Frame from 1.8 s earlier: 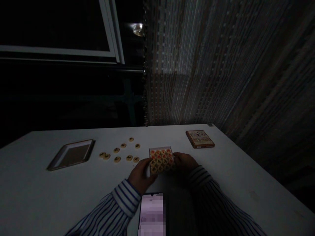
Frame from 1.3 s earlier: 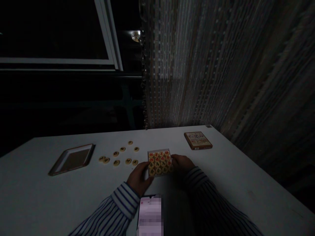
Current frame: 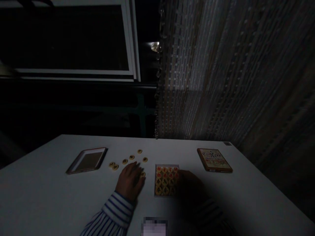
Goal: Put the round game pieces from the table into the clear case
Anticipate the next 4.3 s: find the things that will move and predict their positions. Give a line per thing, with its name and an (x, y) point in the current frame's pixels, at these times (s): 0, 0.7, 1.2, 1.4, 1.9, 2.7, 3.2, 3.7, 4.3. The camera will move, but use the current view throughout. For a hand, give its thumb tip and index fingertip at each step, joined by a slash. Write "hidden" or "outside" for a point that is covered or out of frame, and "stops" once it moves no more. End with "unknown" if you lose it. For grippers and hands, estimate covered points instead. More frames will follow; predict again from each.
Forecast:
round wooden game piece: (143, 175) (143, 175) (143, 173) (144, 171) (147, 172) (161, 171) (163, 176) (165, 182) hidden
left hand: (142, 176)/(142, 168) (144, 178)/(143, 170) (144, 175)/(144, 170) (145, 175)/(145, 167) (150, 175)/(149, 169) (163, 174)/(161, 167) (166, 181)/(167, 174) (168, 183)/(169, 175) (165, 178)/(166, 176)
right hand: (180, 176)/(176, 174) (178, 184)/(174, 179) (179, 183)/(175, 177) (179, 183)/(175, 179) (179, 180)/(175, 177) (180, 177)/(177, 174) (171, 177)/(169, 176) (172, 179)/(168, 177) (173, 180)/(169, 177)

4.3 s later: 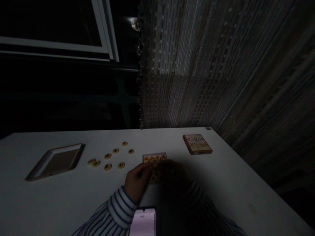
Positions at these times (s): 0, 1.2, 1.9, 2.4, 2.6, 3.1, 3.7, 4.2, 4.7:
left hand: (152, 168)/(154, 165) (143, 165)/(143, 161) (144, 166)/(145, 161) stops
right hand: (160, 168)/(156, 166) (168, 166)/(166, 159) (167, 167)/(166, 165) (168, 170)/(165, 164) (168, 169)/(165, 164) (167, 168)/(164, 165) (167, 169)/(165, 167) stops

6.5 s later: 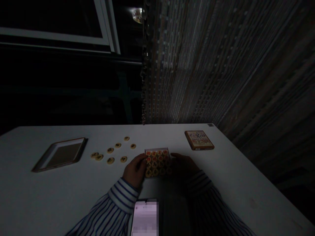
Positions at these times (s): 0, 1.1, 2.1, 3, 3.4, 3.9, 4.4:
left hand: (146, 161)/(147, 156) (146, 161)/(148, 156) (108, 160)/(111, 156) (101, 159)/(102, 151) (101, 158)/(103, 153) (101, 156)/(101, 150) (102, 157)/(103, 150)
right hand: (173, 159)/(170, 155) (172, 160)/(168, 156) (165, 150)/(162, 148) (121, 161)/(118, 160) (123, 163)/(118, 162) (122, 161)/(118, 160) (128, 156)/(124, 153)

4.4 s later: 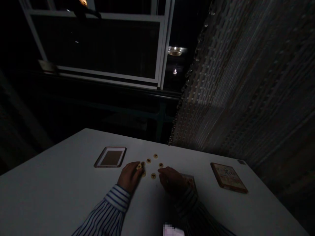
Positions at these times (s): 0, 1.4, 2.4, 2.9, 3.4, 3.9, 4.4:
round wooden game piece: (139, 167) (177, 175) (179, 177) (180, 178) (180, 178) (179, 180) hidden
left hand: (141, 170)/(140, 164) (179, 178)/(177, 172) (179, 182)/(178, 179) (179, 179)/(178, 179) (178, 179)/(179, 178) (179, 178)/(179, 178) (172, 177)/(171, 176)
right hand: (162, 175)/(158, 171) (195, 185)/(191, 179) (182, 180)/(178, 182) (181, 183)/(177, 182) (182, 182)/(180, 182) (180, 184)/(176, 177) (187, 184)/(185, 178)

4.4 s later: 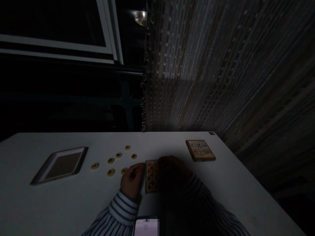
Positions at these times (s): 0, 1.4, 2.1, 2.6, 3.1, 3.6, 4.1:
right hand: (160, 170)/(159, 164) (169, 170)/(167, 167) stops

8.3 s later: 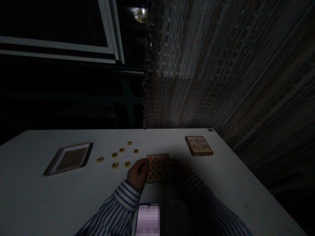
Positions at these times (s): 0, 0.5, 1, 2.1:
left hand: (147, 165)/(148, 161) (142, 165)/(142, 162) (121, 162)/(121, 159) (108, 165)/(108, 162)

